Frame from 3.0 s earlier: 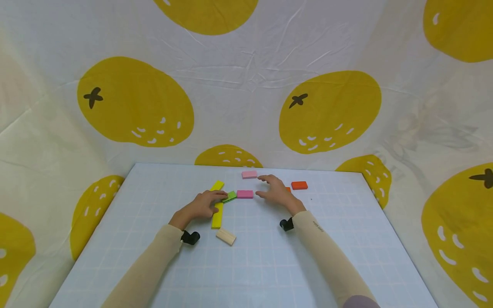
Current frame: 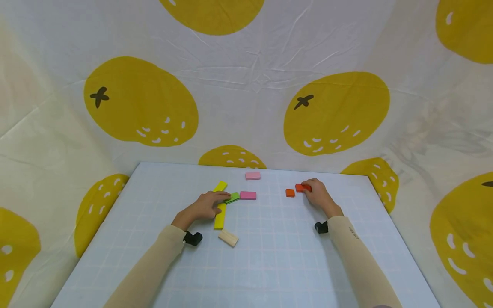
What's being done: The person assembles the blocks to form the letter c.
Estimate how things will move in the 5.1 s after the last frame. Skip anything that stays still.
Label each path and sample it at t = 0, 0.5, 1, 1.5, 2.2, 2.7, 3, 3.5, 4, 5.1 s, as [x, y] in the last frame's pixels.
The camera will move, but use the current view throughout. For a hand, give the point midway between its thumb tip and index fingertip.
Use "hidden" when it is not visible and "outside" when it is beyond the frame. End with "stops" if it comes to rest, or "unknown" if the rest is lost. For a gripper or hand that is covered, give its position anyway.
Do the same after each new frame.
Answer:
red rectangular block: [303, 187] [303, 190] [303, 197] [301, 201] [290, 205] [282, 210] [279, 212] [277, 213] [267, 219] [251, 233]
right hand: [302, 188] [304, 191] [305, 198] [302, 202] [291, 207] [283, 212] [280, 214] [277, 215] [267, 220] [250, 235]

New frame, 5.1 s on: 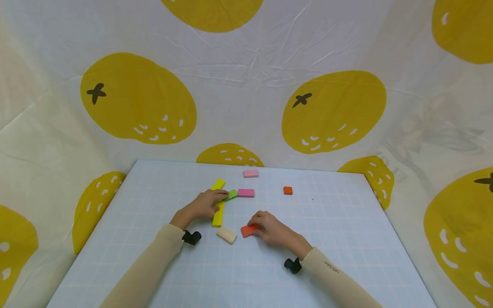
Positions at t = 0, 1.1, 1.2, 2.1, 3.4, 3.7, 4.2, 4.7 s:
red rectangular block: [250, 230] [245, 237] [245, 237] [242, 245] [239, 249] stops
right hand: [249, 232] [243, 240] [243, 241] [240, 249] [237, 254] stops

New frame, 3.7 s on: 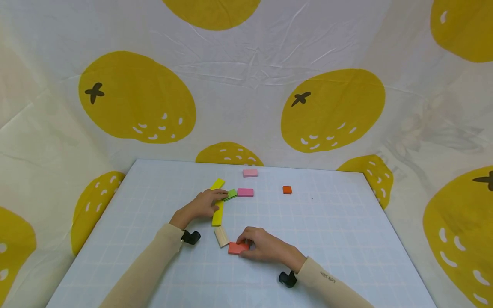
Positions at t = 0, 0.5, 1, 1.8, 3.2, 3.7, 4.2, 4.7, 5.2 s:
right hand: [236, 254] [236, 253] [236, 253] [235, 253] [232, 230] [228, 219] [226, 206] [232, 194] [239, 188]

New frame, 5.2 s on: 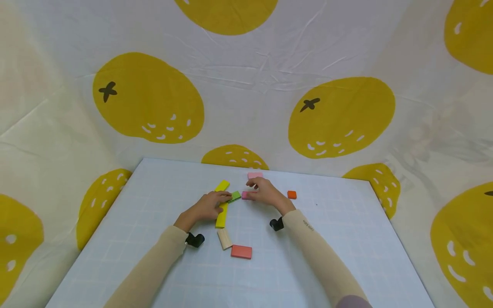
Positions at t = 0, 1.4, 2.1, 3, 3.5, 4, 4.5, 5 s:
light pink block: [255, 175] [255, 179] [264, 189] [264, 201] [263, 199] [263, 195] stops
right hand: [245, 191] [256, 181] [266, 192] [265, 204] [263, 202] [265, 198] stops

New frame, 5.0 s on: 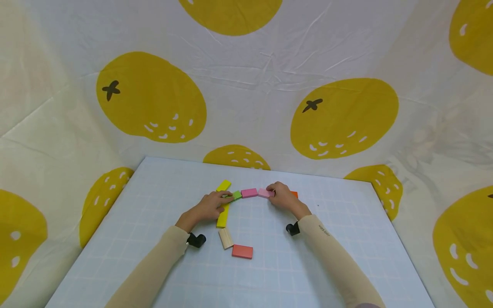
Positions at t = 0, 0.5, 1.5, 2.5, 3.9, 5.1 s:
right hand: [267, 195] [267, 195] [264, 192] [236, 182] [224, 185] [229, 185]

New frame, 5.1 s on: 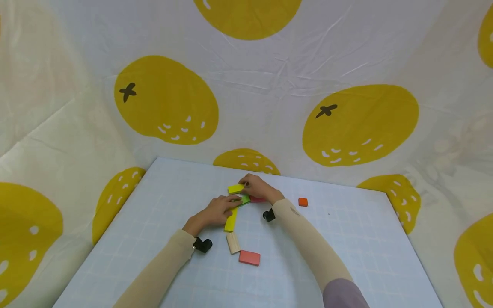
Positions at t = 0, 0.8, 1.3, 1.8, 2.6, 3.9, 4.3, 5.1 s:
yellow rectangular block: [236, 188] [248, 186] [258, 196] [262, 220] [271, 246] [271, 259] stops
right hand: [239, 189] [250, 188] [262, 198] [266, 223] [274, 248] [274, 263] [274, 263] [277, 249]

